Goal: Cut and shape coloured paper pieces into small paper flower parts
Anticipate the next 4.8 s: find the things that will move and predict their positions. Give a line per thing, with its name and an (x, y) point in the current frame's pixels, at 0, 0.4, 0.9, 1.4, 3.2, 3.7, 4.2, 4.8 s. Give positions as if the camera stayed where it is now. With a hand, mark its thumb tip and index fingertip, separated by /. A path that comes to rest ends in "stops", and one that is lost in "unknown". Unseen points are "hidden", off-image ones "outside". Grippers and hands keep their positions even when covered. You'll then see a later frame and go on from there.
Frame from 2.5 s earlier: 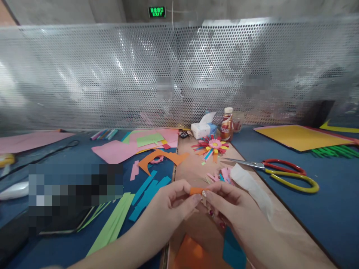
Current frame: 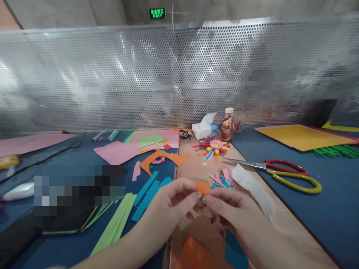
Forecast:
small folded orange paper piece: (203, 188) (198, 186) (201, 188) (195, 182) (182, 205) (193, 207) (203, 216) (209, 223)
scissors with red and yellow handles: (274, 170) (274, 170) (274, 170) (274, 170) (282, 159) (284, 175) stops
left hand: (201, 194)/(200, 195) (195, 186)/(194, 195) (201, 193)/(198, 199) (192, 184)/(191, 186) (178, 203)/(188, 191) (190, 208)/(191, 172) (203, 218)/(206, 192) (208, 214)/(214, 211)
right hand: (202, 197)/(204, 203) (210, 184)/(202, 198) (198, 199)/(197, 217) (266, 161)/(264, 157) (282, 166)/(291, 164) (289, 163)/(288, 163) (205, 221)/(210, 233) (209, 217)/(211, 236)

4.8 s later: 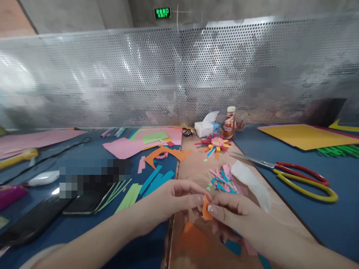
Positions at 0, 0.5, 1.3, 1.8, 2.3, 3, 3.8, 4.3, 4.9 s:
small folded orange paper piece: (206, 208) (206, 209) (208, 208) (206, 198) (208, 200) (207, 204) stops
left hand: (205, 200)/(211, 199) (205, 199)/(206, 201) (206, 202)/(203, 204) (203, 191)/(207, 203) (202, 197)/(203, 201) (203, 200)/(208, 203) (201, 195)/(205, 201) (203, 195)/(206, 203) (200, 197)/(201, 204)
right hand: (207, 204)/(208, 221) (205, 215)/(205, 223) (210, 205)/(218, 229) (213, 200)/(212, 208) (211, 198)/(211, 207) (213, 202)/(199, 202) (217, 202)/(201, 206) (218, 203)/(201, 204) (209, 201)/(204, 209)

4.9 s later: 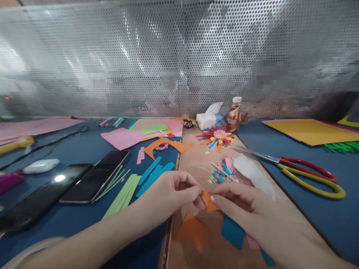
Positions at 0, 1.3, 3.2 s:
small folded orange paper piece: (209, 201) (208, 196) (220, 219)
left hand: (203, 190)/(204, 198) (210, 195)/(208, 204) (216, 211)/(204, 213)
right hand: (212, 195)/(207, 203) (211, 201)/(207, 209) (295, 164)/(293, 167)

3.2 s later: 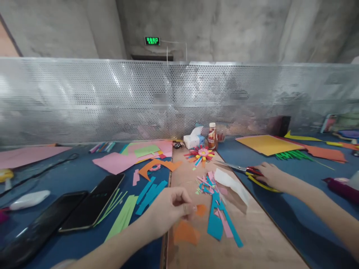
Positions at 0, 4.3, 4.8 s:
small folded orange paper piece: (200, 211) (191, 145) (191, 145)
scissors with red and yellow handles: (250, 172) hidden (206, 182)
left hand: (198, 206)/(190, 209) (190, 147)/(189, 153) (190, 147)/(189, 153)

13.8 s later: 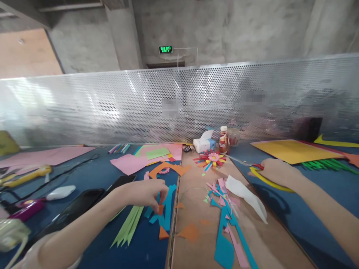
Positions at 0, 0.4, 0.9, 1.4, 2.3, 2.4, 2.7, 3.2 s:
small folded orange paper piece: (160, 210) (172, 199) (208, 197) (206, 197) (199, 188) (200, 188) (205, 193) (206, 194)
scissors with red and yellow handles: (255, 168) (261, 182) stops
left hand: (162, 213)/(162, 206) (172, 206)/(171, 197) (213, 205)/(206, 189) (207, 193)/(212, 197) (204, 190)/(207, 188) (204, 190)/(207, 188) (209, 196)/(211, 190) (208, 198)/(210, 190)
right hand: (251, 170)/(265, 174) (258, 175)/(269, 181) (213, 197)/(208, 204) (213, 194)/(206, 194) (213, 206)/(201, 189) (212, 203)/(202, 189) (210, 193)/(206, 195) (209, 191)/(205, 191)

